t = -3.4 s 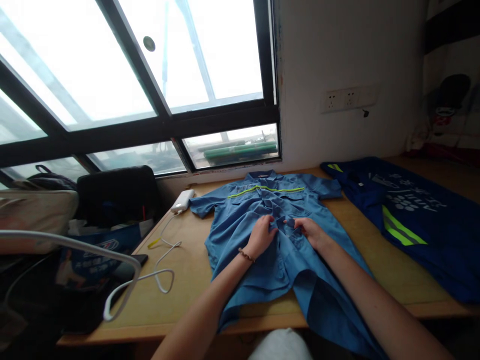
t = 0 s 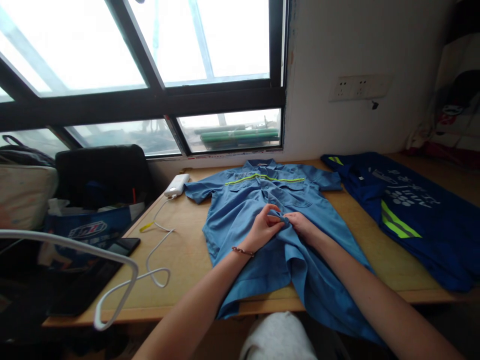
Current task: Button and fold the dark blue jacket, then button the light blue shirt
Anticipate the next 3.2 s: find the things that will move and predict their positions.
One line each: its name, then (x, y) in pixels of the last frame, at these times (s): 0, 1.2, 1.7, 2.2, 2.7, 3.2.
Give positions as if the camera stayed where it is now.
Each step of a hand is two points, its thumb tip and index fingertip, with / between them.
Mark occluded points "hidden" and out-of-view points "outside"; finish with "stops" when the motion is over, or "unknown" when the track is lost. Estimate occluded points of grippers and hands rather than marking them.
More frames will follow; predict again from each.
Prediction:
light blue short-sleeved shirt: (279, 233) (280, 210) (281, 213) (278, 216) stops
left hand: (287, 224)/(282, 213) (281, 203)/(280, 197) (291, 233)/(288, 228) (290, 226)/(285, 229) (286, 217)/(281, 218) (288, 218)/(282, 219)
right hand: (281, 219)/(282, 223) (297, 205)/(295, 206) (301, 204)/(304, 201) (291, 219)/(292, 225) (292, 214)/(293, 222) (290, 218)/(288, 219)

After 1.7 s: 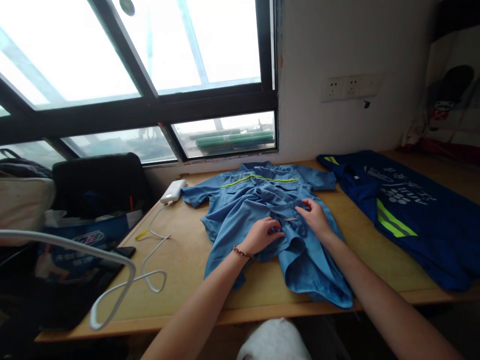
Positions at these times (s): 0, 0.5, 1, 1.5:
left hand: (285, 237)/(282, 232) (284, 229)/(279, 233) (279, 221)/(274, 222) (280, 222)/(275, 223)
right hand: (295, 207)/(298, 203) (284, 223)/(285, 229) (285, 218)/(286, 225) (283, 222)/(281, 223)

